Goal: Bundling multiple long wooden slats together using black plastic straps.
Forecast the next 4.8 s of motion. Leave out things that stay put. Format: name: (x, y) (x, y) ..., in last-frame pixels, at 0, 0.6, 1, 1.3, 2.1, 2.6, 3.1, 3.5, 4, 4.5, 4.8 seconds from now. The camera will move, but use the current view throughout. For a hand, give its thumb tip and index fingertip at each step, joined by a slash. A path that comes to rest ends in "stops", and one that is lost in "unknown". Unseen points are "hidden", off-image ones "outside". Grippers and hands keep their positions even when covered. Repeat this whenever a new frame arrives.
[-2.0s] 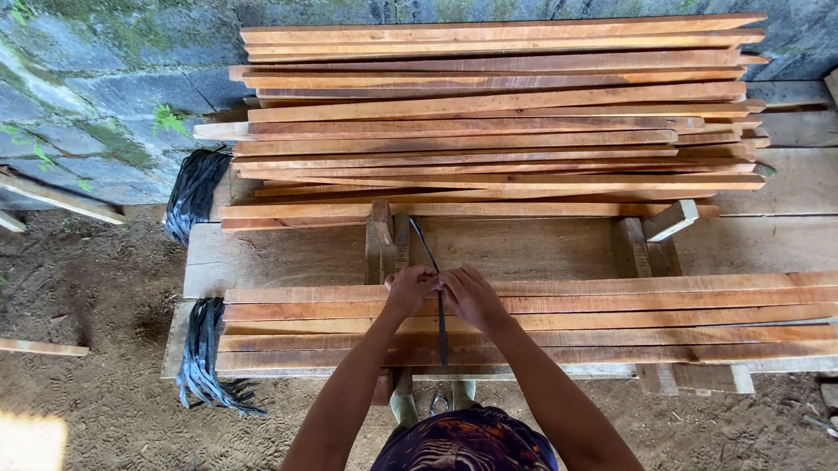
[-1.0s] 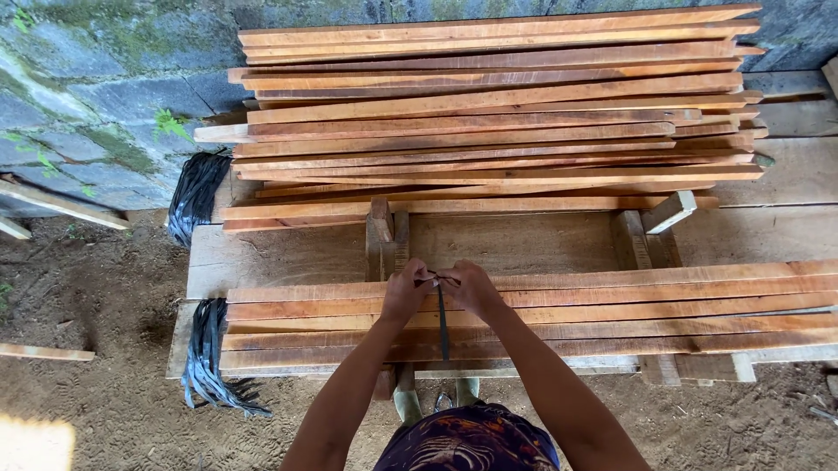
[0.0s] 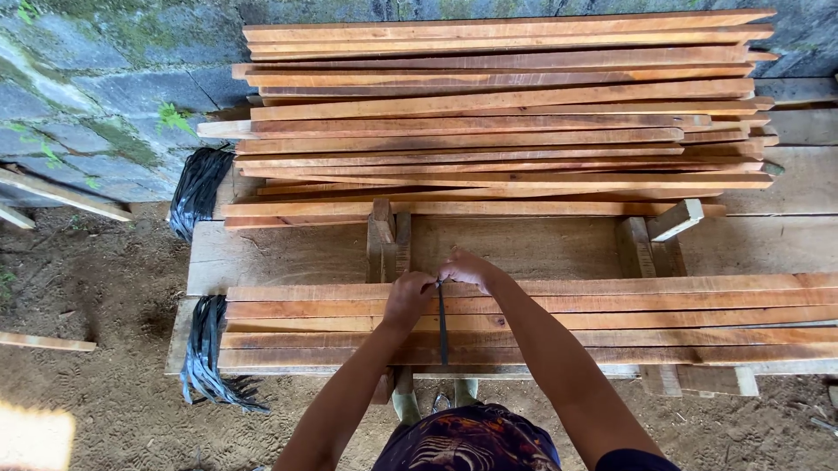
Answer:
left hand: (436, 286)/(436, 282) (438, 279)/(429, 281) (433, 287)/(427, 302) (433, 292)/(427, 301) (371, 284)/(360, 284) (351, 307)/(341, 282) (353, 300)/(342, 273) (354, 318)/(344, 290) (288, 315)/(289, 312) (231, 310)/(237, 294) (234, 310)/(236, 306)
right hand: (440, 280)/(449, 275) (437, 271)/(443, 271) (433, 254)/(435, 254) (430, 252)/(433, 256) (476, 274)/(486, 283) (477, 297)/(492, 275) (478, 294)/(492, 272) (476, 297)/(494, 271) (471, 301)/(494, 274) (470, 308)/(494, 279) (467, 311)/(491, 280)

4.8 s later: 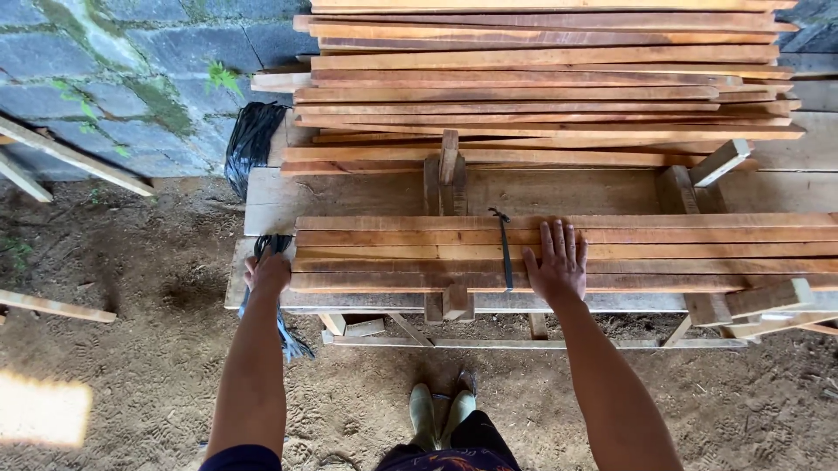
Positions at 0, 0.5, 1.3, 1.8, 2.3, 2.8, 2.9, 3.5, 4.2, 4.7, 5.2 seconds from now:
black plastic strap: hidden (267, 252) (390, 235) (596, 233) (674, 206) (669, 209) (672, 190) (669, 189) (660, 195) (659, 195) (660, 205)
left hand: (285, 262)/(284, 260) (264, 247)/(268, 243) (401, 187)/(405, 176) (615, 211)/(611, 210) (620, 165)/(603, 167) (648, 160)/(644, 163) (654, 153)/(650, 157) (696, 262)/(677, 213) (668, 272)/(662, 213) (663, 273)/(665, 217) (644, 308)/(655, 289)
right hand: (524, 247)/(544, 222) (522, 246)/(543, 223) (520, 253)/(540, 222) (595, 262)/(587, 226) (704, 218)/(698, 228) (688, 217)/(672, 179) (688, 208)/(670, 195) (665, 181)/(658, 193) (655, 189)/(654, 205) (658, 191)/(647, 184) (657, 198)/(649, 203)

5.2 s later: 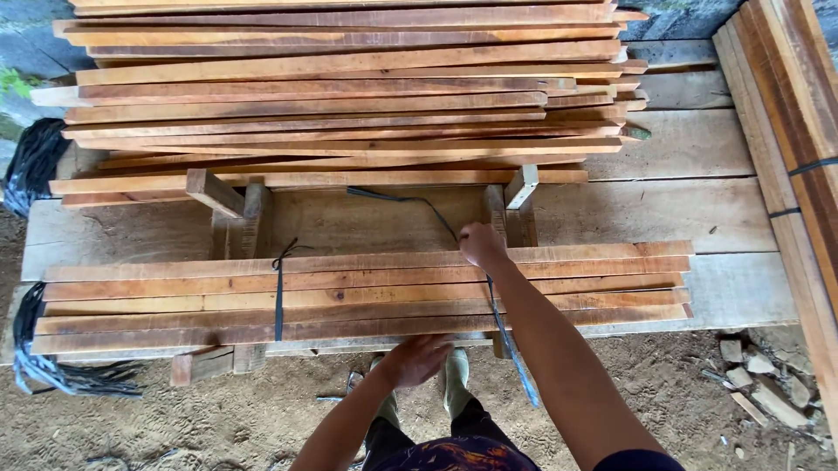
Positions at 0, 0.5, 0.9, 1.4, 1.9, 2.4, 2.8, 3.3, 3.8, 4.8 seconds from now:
black plastic strap: (469, 249) (475, 268) (475, 284) (471, 307) (468, 333) (477, 336) (472, 313) (463, 289) (452, 271) (458, 282)
left hand: (441, 365)/(452, 345) (459, 325)/(456, 321) (455, 315)/(455, 318) (444, 364)/(452, 342) (451, 399)/(467, 389) (458, 379)/(466, 373) (463, 333)/(471, 326) (461, 275)/(456, 272) (457, 261)/(454, 260) (457, 256)/(461, 261)
right hand: (464, 242)/(461, 245) (460, 251)/(464, 262) (453, 247)/(459, 261) (457, 276)/(470, 256) (474, 329)/(470, 305) (485, 343)/(470, 345) (483, 300)/(473, 291) (474, 246)/(467, 242) (456, 239)/(452, 234) (472, 257)/(472, 257)

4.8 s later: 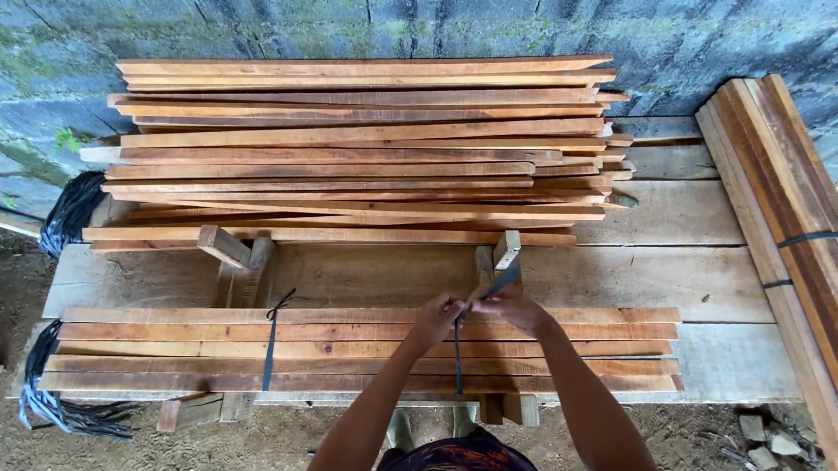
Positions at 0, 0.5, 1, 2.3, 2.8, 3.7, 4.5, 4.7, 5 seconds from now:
left hand: (459, 301)/(463, 306) (466, 304)/(468, 319) (459, 291)/(464, 298) (440, 276)/(448, 288) (443, 283)/(451, 294) (457, 304)/(469, 313) (457, 312)/(465, 318) (449, 298)/(459, 309) (448, 287)/(456, 301)
right hand: (472, 303)/(472, 303) (480, 310)/(472, 304) (479, 301)/(467, 292) (447, 263)/(444, 269) (468, 247)/(463, 255) (463, 248)/(466, 261) (457, 254)/(459, 274) (445, 273)/(455, 276) (470, 253)/(473, 260)

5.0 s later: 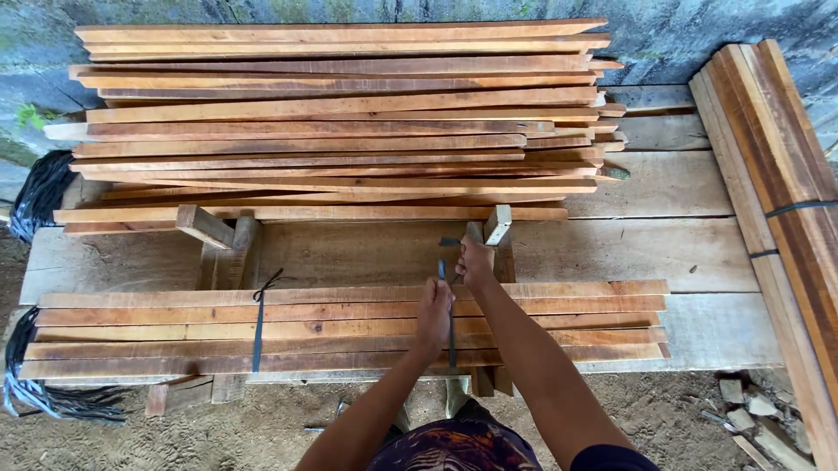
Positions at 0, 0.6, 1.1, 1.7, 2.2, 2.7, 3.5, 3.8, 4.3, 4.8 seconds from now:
left hand: (440, 280)/(449, 294) (443, 289)/(449, 301) (441, 269)/(453, 282) (435, 287)/(451, 297) (449, 294)/(445, 292) (424, 253)/(431, 263) (440, 286)/(441, 280) (440, 274)/(441, 282) (455, 268)/(448, 270) (459, 286)/(451, 278)
right hand: (463, 241)/(466, 248) (435, 243)/(444, 255) (455, 232)/(461, 244) (432, 254)/(440, 263) (454, 239)/(460, 254) (462, 294)/(460, 297) (455, 298)/(450, 280) (454, 298)/(449, 287) (466, 265)/(455, 267) (445, 252)/(437, 258)

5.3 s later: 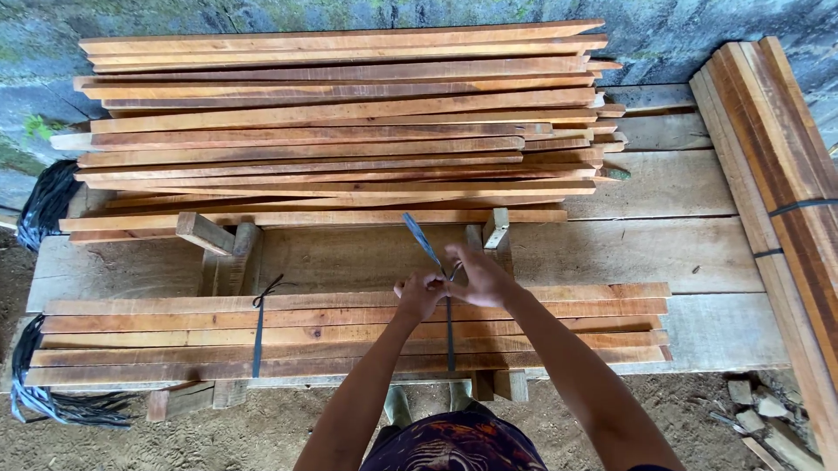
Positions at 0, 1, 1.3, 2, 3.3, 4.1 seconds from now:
left hand: (448, 282)/(445, 284) (445, 293)/(445, 284) (444, 287)/(439, 279) (444, 282)/(438, 276) (442, 277)/(437, 278) (453, 291)/(448, 301)
right hand: (446, 289)/(447, 248) (455, 286)/(448, 278) (450, 284)/(445, 276) (446, 272)/(454, 278) (443, 266)/(452, 272) (449, 245)/(454, 253)

